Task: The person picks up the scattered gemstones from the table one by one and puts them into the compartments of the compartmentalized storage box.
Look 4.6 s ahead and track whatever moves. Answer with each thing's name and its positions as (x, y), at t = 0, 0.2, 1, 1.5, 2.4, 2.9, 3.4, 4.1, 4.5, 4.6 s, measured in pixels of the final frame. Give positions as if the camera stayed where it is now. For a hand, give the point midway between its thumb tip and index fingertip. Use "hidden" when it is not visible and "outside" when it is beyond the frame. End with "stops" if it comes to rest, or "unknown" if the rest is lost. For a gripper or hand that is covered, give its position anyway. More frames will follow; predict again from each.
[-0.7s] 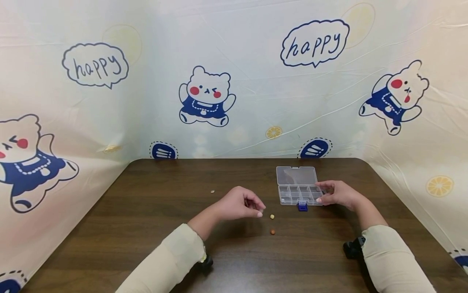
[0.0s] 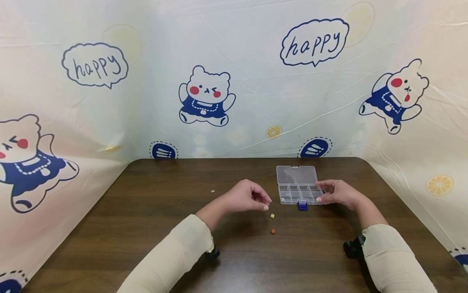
small translucent pale gemstone: (268, 206) (271, 204) (276, 200) (280, 198) (285, 192) (289, 189) (292, 187) (296, 185) stops
left hand: (263, 207) (265, 207) (270, 202) (273, 200) (279, 194) (282, 191) (286, 189) (289, 186) stops

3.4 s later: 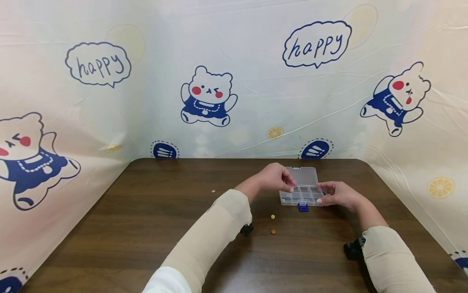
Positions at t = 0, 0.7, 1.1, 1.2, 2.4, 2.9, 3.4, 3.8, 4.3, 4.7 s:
left hand: (287, 190) (290, 187) (292, 188) (291, 188) (285, 189) (282, 191) (281, 190) (279, 191) (276, 192) (274, 194)

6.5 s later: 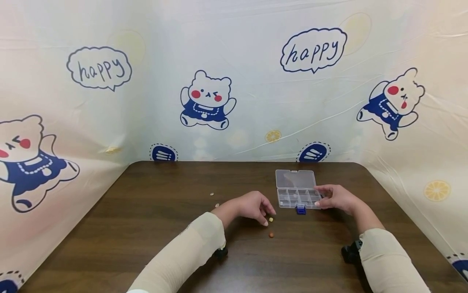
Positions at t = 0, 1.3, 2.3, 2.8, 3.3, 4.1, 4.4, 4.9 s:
pale yellow gemstone: (271, 219) (270, 219) (271, 216) (272, 214) (276, 211) (283, 207) (287, 205) (290, 203)
left hand: (264, 221) (264, 222) (265, 219) (267, 217) (270, 214) (278, 210) (282, 208) (285, 205)

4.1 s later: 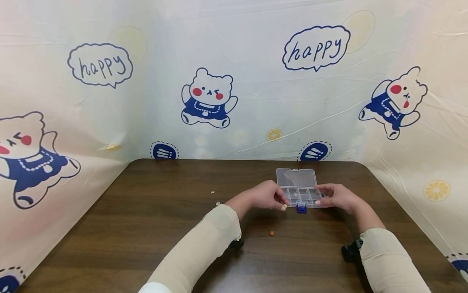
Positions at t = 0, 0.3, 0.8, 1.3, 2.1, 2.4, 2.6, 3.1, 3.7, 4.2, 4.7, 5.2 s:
pale yellow gemstone: (284, 206) (288, 204) (291, 202) (293, 197) (294, 192) (295, 194) (295, 196) (294, 199) stops
left hand: (279, 209) (283, 207) (286, 204) (288, 200) (289, 194) (289, 197) (289, 198) (289, 197) (286, 199) (280, 199) (276, 201) (272, 202)

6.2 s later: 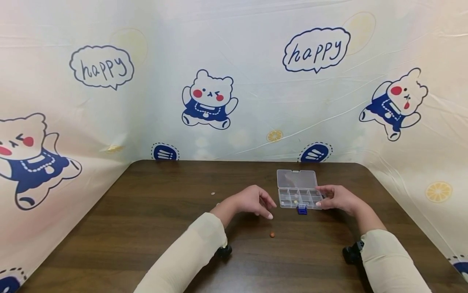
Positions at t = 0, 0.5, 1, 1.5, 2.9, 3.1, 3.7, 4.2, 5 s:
orange-red gemstone: (272, 234) (272, 234) (272, 234) (272, 234) (273, 231) (275, 226) (281, 219) (287, 215) (296, 203)
left hand: (266, 214) (265, 221) (265, 232) (263, 238) (267, 233) (269, 229) (275, 222) (281, 217) (290, 205)

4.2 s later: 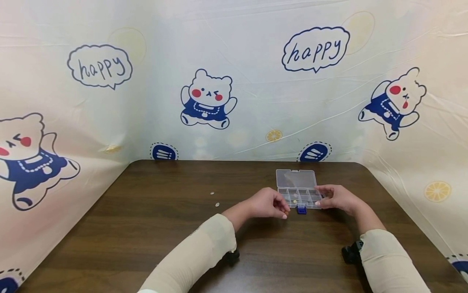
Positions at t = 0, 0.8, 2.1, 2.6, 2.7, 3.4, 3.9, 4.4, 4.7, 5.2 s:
orange-red gemstone: (287, 214) (295, 202) (299, 189) (304, 188) (305, 189) hidden hidden hidden hidden hidden
left hand: (281, 216) (289, 205) (293, 191) (297, 190) (299, 190) (297, 189) (295, 189) (289, 190) (286, 190) (283, 191)

